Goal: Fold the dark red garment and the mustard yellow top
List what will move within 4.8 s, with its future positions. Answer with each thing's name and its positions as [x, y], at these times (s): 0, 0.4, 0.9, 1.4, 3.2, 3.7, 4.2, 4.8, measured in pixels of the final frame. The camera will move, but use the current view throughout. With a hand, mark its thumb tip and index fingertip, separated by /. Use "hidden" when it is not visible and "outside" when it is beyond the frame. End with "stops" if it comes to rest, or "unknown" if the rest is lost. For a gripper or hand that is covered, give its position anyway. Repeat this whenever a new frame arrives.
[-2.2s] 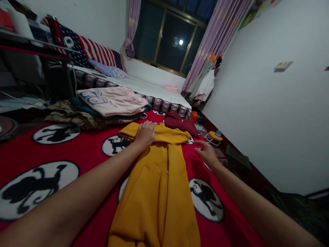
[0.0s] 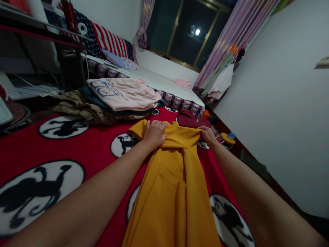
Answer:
mustard yellow top: [172, 175] [172, 174] [171, 179] [166, 186] outside [178, 217] [175, 213] [175, 212]
left hand: [166, 134]/[167, 126] [163, 136]/[168, 132] [163, 136]/[166, 132] [136, 125]/[138, 118] outside/[209, 224] outside/[203, 235] [193, 171]/[188, 146] [186, 182]/[165, 142]
right hand: [201, 134]/[195, 130] [193, 133]/[194, 129] [182, 142]/[184, 136] [175, 154]/[178, 144] unknown

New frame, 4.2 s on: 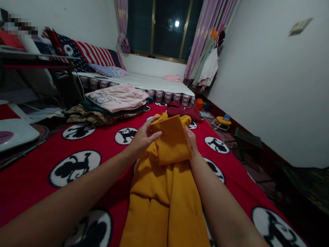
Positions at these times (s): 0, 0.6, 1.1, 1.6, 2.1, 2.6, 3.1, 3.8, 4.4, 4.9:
mustard yellow top: [166, 169] [165, 168] [166, 169] [167, 166] [169, 158] [168, 155] [169, 157] [166, 163] [164, 159] [165, 159]
left hand: [166, 134]/[164, 123] [167, 145]/[153, 126] [164, 188]/[174, 174] [167, 153]/[168, 149] [173, 139]/[175, 135] [163, 135]/[162, 130] [163, 138]/[168, 132] [158, 141]/[156, 133] [149, 138]/[148, 139] [147, 139]/[149, 131]
right hand: [184, 126]/[179, 128] [173, 144]/[175, 145] [184, 187]/[183, 165] [185, 156]/[183, 155] [193, 123]/[194, 120] [178, 118]/[177, 115] [168, 126]/[167, 122] [174, 137]/[171, 135] [160, 117]/[160, 116] [156, 118]/[155, 112]

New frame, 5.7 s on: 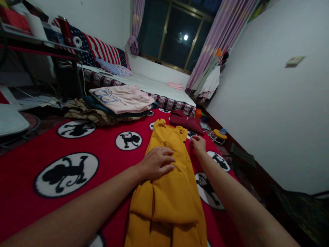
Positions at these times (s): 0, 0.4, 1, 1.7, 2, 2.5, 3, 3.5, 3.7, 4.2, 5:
mustard yellow top: [168, 172] [168, 168] [168, 169] [171, 180] [170, 181] [166, 182] [169, 200] [170, 150] [167, 162] [168, 150] [165, 152]
left hand: [173, 167]/[176, 163] [173, 168]/[172, 169] [168, 156]/[172, 154] [135, 206]/[156, 189] [129, 223]/[135, 236] [118, 216]/[144, 197] [148, 195]/[152, 197] [156, 157]/[154, 147] [150, 173]/[150, 166] [156, 138]/[160, 130] [159, 131]/[155, 124]
right hand: [191, 139]/[190, 136] [185, 135]/[184, 134] [183, 140]/[177, 136] [191, 226]/[181, 201] [192, 214]/[187, 199] [190, 209]/[180, 196] [194, 211]/[182, 205] [185, 159]/[188, 149] [185, 170]/[183, 162] [187, 142]/[187, 133] [175, 137]/[179, 132]

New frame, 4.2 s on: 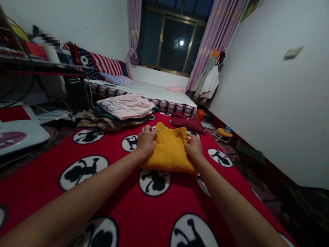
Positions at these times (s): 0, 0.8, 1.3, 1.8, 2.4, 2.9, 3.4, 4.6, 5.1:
mustard yellow top: [170, 150] [168, 152] [167, 150] [167, 151] [172, 148] [177, 153] [171, 125] [176, 160] [177, 159]
left hand: [157, 139]/[161, 132] [161, 133]/[157, 127] [155, 144]/[151, 135] [152, 141]/[150, 135] [169, 153]/[164, 146] [179, 164]/[177, 152] [138, 111]/[148, 116] [155, 136]/[151, 133] [170, 130]/[167, 128]
right hand: [187, 141]/[187, 133] [176, 138]/[180, 133] [176, 143]/[182, 138] [167, 148]/[168, 143] [180, 142]/[176, 141] [166, 146]/[166, 140] [185, 118]/[183, 118] [191, 142]/[191, 140] [201, 141]/[203, 141]

